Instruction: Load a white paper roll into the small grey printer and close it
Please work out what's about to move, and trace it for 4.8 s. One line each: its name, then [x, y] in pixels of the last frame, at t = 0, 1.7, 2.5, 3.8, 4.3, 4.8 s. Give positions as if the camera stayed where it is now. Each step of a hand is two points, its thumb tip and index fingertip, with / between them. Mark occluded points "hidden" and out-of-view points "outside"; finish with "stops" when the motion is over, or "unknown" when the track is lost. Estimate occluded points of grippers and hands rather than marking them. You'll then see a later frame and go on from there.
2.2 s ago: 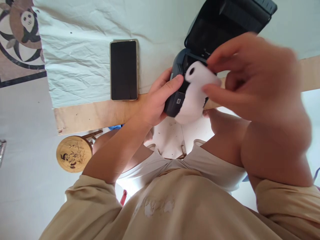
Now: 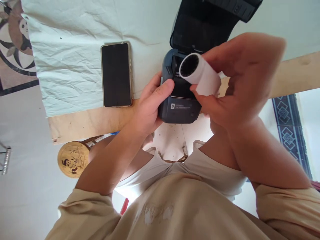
white paper roll with wide black core: [200, 73] [180, 117] [175, 106] [186, 85] [226, 58] [263, 34]
left hand: [174, 76]/[181, 72] [175, 87]/[176, 80] [155, 70]/[180, 73] [168, 72]/[175, 83] [168, 74]/[175, 83] [165, 65]/[177, 81]
right hand: [196, 93]/[200, 62] [198, 103]/[210, 47] [194, 107]/[212, 47] [206, 77]/[200, 72] unknown

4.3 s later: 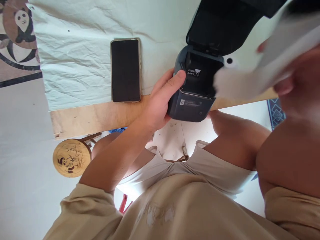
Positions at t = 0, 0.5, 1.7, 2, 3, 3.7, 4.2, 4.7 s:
white paper roll with narrow core: [229, 64] [229, 64] [269, 53] [216, 70] [197, 79] [198, 85] [196, 107] [196, 108]
white paper roll with wide black core: [237, 57] [269, 36] [264, 40] stops
left hand: [185, 67]/[189, 77] [183, 59]/[191, 76] [179, 66]/[190, 77] [186, 69]/[194, 72] [192, 84]/[187, 62] [191, 93]/[187, 61] [193, 81]/[194, 66] [193, 86]/[195, 66]

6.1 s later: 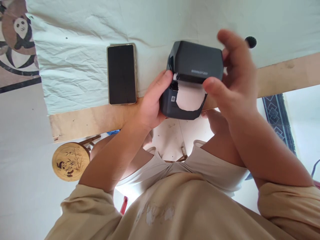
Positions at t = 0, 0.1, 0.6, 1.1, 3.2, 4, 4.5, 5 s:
white paper roll with narrow core: [191, 90] [192, 82] [193, 84] [273, 32] hidden [219, 61] [219, 61] hidden
white paper roll with wide black core: [249, 44] [249, 44] [249, 44] [249, 44] [199, 67] [185, 80] [190, 82] [184, 104]
left hand: [170, 66]/[185, 77] [175, 71]/[182, 73] [180, 74]/[186, 73] [177, 73]/[183, 76] [173, 71]/[181, 76] [182, 83]/[178, 68] [184, 93]/[179, 67] [178, 84]/[177, 66]
right hand: [206, 87]/[219, 32] [220, 57]/[239, 13] [195, 86]/[193, 76] [268, 36]/[270, 28] [197, 81]/[210, 68] [182, 106]/[186, 100] [226, 61]/[229, 32] [202, 99]/[216, 50]

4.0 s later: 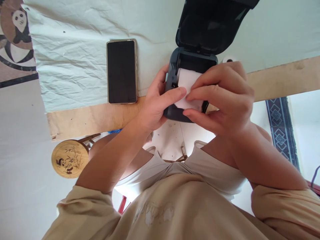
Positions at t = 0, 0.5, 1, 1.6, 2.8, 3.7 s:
small grey printer: [191, 81] [193, 79] [191, 83] [194, 88] [196, 86] [197, 88]
white paper roll with wide black core: [190, 81] [195, 84] [189, 108] [191, 114] [191, 117] [193, 117]
left hand: [186, 84]/[182, 67] [188, 95]/[183, 66] [183, 86]/[182, 66] [189, 84]/[189, 80] [194, 82]/[189, 81] [195, 83]/[190, 83]
right hand: [186, 109]/[190, 102] [237, 61]/[243, 29] [207, 102]/[225, 49] [199, 100]/[212, 57] unknown

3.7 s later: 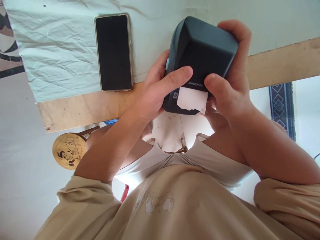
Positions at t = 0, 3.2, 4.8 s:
small grey printer: [198, 65] hidden [192, 55]
white paper roll with wide black core: [193, 99] hidden [193, 58]

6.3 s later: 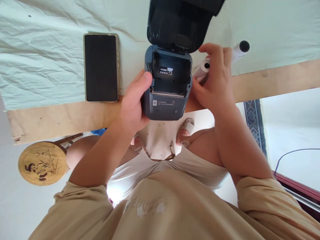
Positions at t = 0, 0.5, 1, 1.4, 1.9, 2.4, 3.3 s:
small grey printer: [167, 81] [160, 80] [161, 81] [164, 82] [161, 79] [164, 81] [161, 81]
white paper roll with narrow core: [202, 70] [209, 56] [177, 72] [169, 80] [164, 81] [169, 84] [160, 109]
left hand: [144, 67]/[167, 75] [144, 67]/[161, 74] [148, 70]/[159, 73] [150, 72]/[160, 75] [160, 87]/[152, 66] [163, 94]/[159, 68] [146, 76]/[148, 59]
right hand: [192, 79]/[197, 52] [204, 65]/[221, 30] [173, 84]/[180, 73] [178, 84]/[176, 88] [170, 93]/[172, 84] [190, 75]/[221, 11] [176, 90]/[185, 37]

